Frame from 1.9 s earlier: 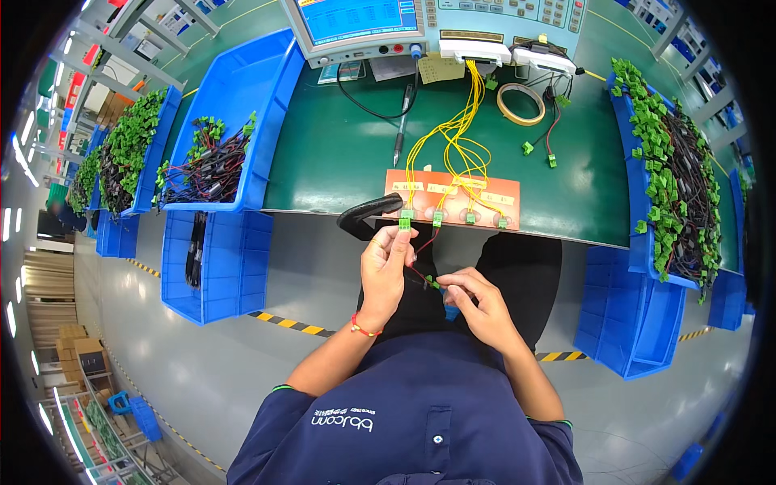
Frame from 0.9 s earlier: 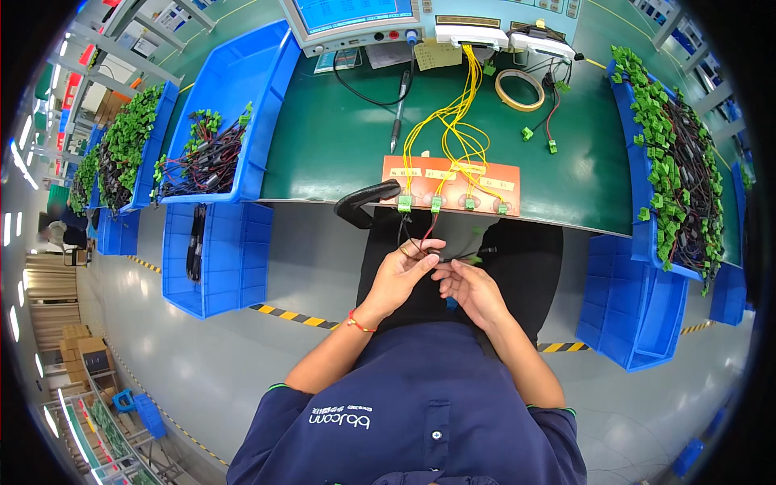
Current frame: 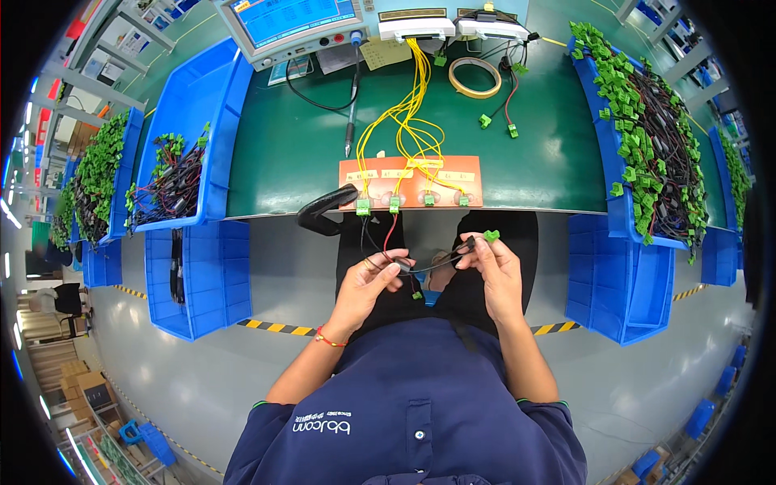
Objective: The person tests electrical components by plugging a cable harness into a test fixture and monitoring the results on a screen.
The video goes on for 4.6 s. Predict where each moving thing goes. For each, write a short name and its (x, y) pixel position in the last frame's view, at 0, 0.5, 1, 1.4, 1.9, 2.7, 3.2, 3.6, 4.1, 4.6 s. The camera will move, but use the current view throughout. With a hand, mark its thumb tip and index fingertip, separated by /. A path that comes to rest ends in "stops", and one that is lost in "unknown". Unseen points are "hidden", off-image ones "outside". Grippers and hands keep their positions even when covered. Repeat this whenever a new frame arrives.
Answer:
cable harness with green connectors: (403, 266) (412, 249) (404, 261) (403, 267) (397, 251) (401, 245) (397, 245) (398, 240) (409, 256) (404, 246)
left hand: (396, 265)/(406, 256) (384, 261)/(373, 243) (417, 262)/(427, 264) (415, 271)/(421, 273) (396, 273)/(383, 240) outside outside outside (235, 457)/(297, 462) (389, 275)/(396, 268)
right hand: (480, 242)/(464, 237) (504, 249)/(486, 244) (471, 280)/(453, 291) (486, 245)/(471, 234) (420, 261)/(416, 257) (442, 222)/(431, 227) (434, 224)/(428, 229) (446, 221)/(437, 214) (464, 222)/(449, 229) (461, 214)/(446, 222)

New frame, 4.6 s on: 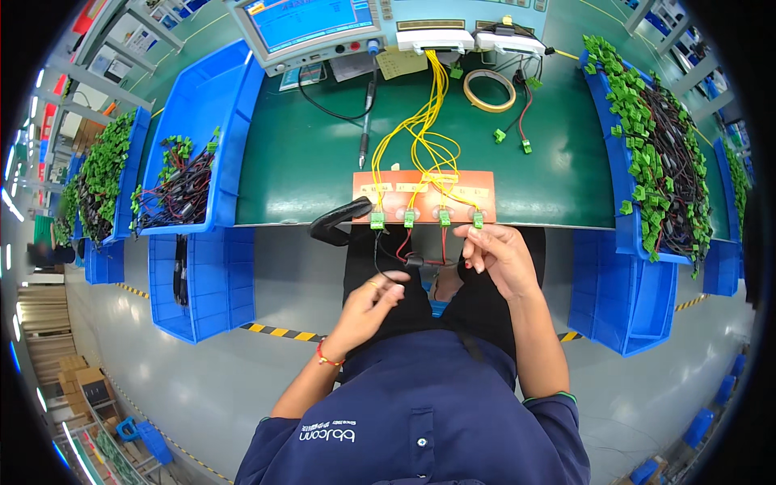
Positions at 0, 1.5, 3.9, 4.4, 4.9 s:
cable harness with green connectors: (415, 261) (408, 266) (391, 285) (399, 285) (377, 266)
cable harness with green connectors: hidden hidden (522, 301) (459, 289) (417, 278)
left hand: (398, 289)/(405, 281) (392, 236)/(406, 242) (413, 276)/(407, 234) (417, 276)/(430, 252) (385, 253)/(394, 247)
right hand: (472, 229)/(456, 237) (442, 245)/(422, 240) (469, 290)/(476, 281) (468, 271)/(450, 269) (432, 254)/(414, 259)

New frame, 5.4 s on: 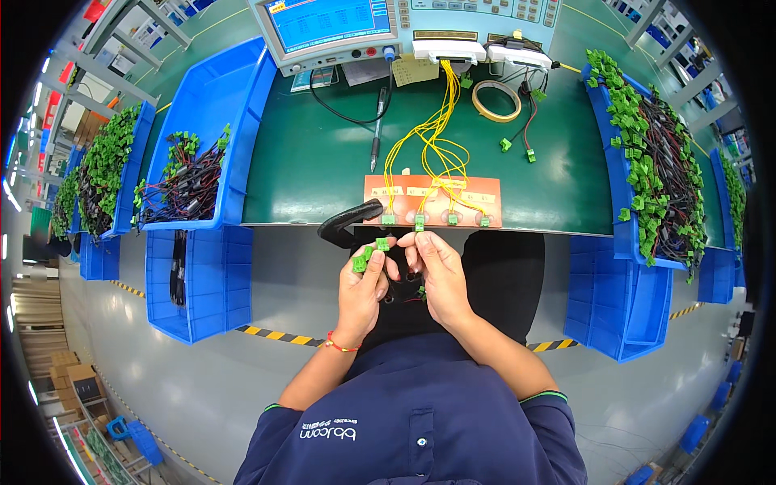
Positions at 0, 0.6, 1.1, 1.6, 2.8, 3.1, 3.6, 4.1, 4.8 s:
cable harness with green connectors: (367, 264) (372, 253) (367, 253) (399, 286) (402, 316) (390, 303) (377, 280) (389, 298) (403, 296)
cable harness with green connectors: (409, 267) (408, 263) (409, 256) (416, 274) (420, 295) (418, 287) (422, 280) (419, 281) (419, 266)
left hand: (379, 250)/(390, 244) (380, 234)/(399, 232) (377, 231)/(394, 233) (424, 287)/(431, 274) (423, 315)/(432, 318) (409, 298)/(419, 301) (393, 265)/(398, 248) (407, 292)/(417, 297) (420, 291)/(433, 294)
right hand: (423, 236)/(400, 244) (447, 274)/(435, 277) (451, 277)/(441, 279) (456, 273)/(436, 278) (451, 236)/(429, 247) (456, 235)/(438, 240) (484, 248)/(471, 246) (476, 236)/(466, 238) (441, 328)/(442, 302)

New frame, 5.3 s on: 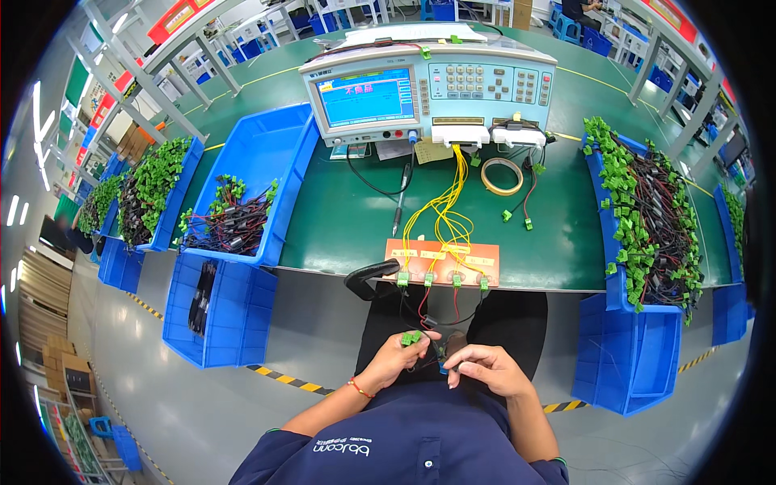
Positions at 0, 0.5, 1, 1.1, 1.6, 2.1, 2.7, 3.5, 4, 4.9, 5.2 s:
cable harness with green connectors: (412, 341) (396, 301) (390, 316) (398, 342) (402, 350) (394, 350) (386, 334) (402, 330) (373, 307) stops
cable harness with green connectors: (428, 319) (427, 318) (431, 337) (437, 354) (418, 364) (409, 367) (411, 349) (412, 323) (380, 303) (384, 294) (385, 299)
cable harness with green connectors: hidden hidden hidden hidden hidden (694, 185) (626, 272) (444, 340) (418, 324) (414, 317) (414, 316)
left hand: (426, 339)/(436, 340) (406, 288)/(426, 291) (409, 311)/(419, 325) (416, 334)/(425, 350) (416, 348)/(425, 355) (404, 343)/(419, 347) (389, 314)/(419, 327) (428, 323)/(445, 321) (398, 297)/(398, 290) (404, 292)/(407, 295) (399, 293)/(409, 296)
right hand: (464, 364)/(450, 365) (503, 327)/(495, 325) (459, 300)/(441, 305) (454, 308)/(438, 320) (637, 236)/(636, 219) (714, 194)/(706, 189) (629, 279)/(631, 278) (441, 352)/(437, 366) (432, 329)/(430, 321) (440, 309)/(432, 304) (437, 295)/(426, 294)

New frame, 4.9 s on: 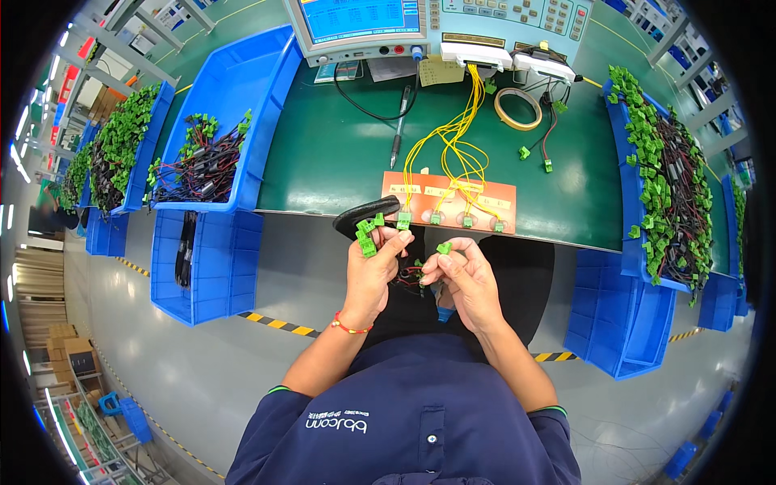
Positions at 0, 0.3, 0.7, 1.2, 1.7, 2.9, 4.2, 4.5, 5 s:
cable harness with green connectors: (371, 242) (371, 249) (382, 282) (392, 287) (400, 291) (400, 300) stops
cable harness with green connectors: (380, 235) (380, 241) (389, 275) (398, 278) (405, 285) (408, 293) stops
cable harness with green connectors: (415, 264) (415, 262) (413, 267) (416, 270) (414, 270) (419, 298) stops
left hand: (404, 235)/(406, 237) (397, 235)/(408, 238) (405, 277)/(409, 271) (418, 288)/(412, 291) (428, 294)/(420, 300) (434, 309)/(440, 307) stops
right hand: (446, 256)/(436, 249) (442, 240)/(429, 238) (447, 236)/(428, 235) (443, 237)/(423, 235) (443, 237)/(423, 234) (469, 276)/(459, 286) (498, 263)/(490, 259) (465, 245)/(453, 249) (471, 234)/(456, 238)

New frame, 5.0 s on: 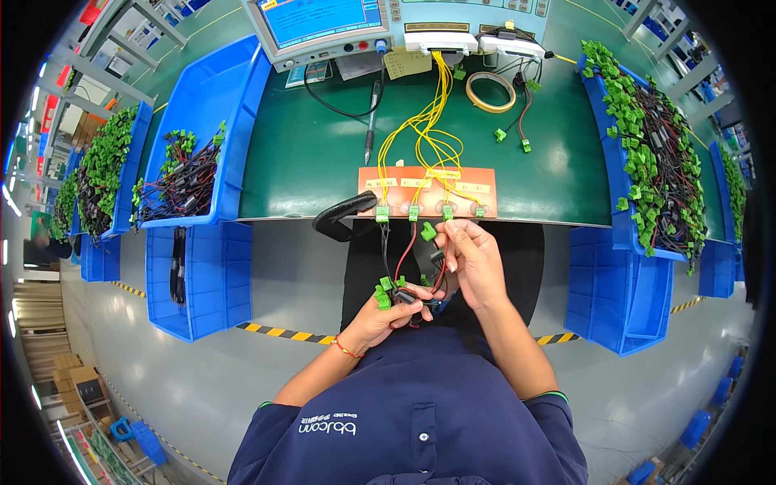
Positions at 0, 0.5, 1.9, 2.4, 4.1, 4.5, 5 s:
cable harness with green connectors: (386, 296) (384, 297) (389, 298) (346, 275) (174, 169) (214, 140) hidden
cable harness with green connectors: (394, 289) (393, 290) (400, 292) (353, 266) (180, 165) (221, 134) hidden
cable harness with green connectors: (406, 295) (406, 295) (416, 263) (416, 263) (184, 176) (213, 148) hidden
left hand: (420, 302)/(430, 294) (416, 303)/(427, 294) (413, 295)/(428, 302) (357, 256)/(377, 249) (186, 143)/(179, 139) (211, 161)/(206, 132) (205, 195)/(199, 167)
right hand: (453, 223)/(438, 228) (450, 239)/(430, 236) (452, 320)/(440, 308) (482, 293)/(470, 289) (460, 301)/(450, 291) (665, 183)/(659, 173) (684, 131)/(688, 132)

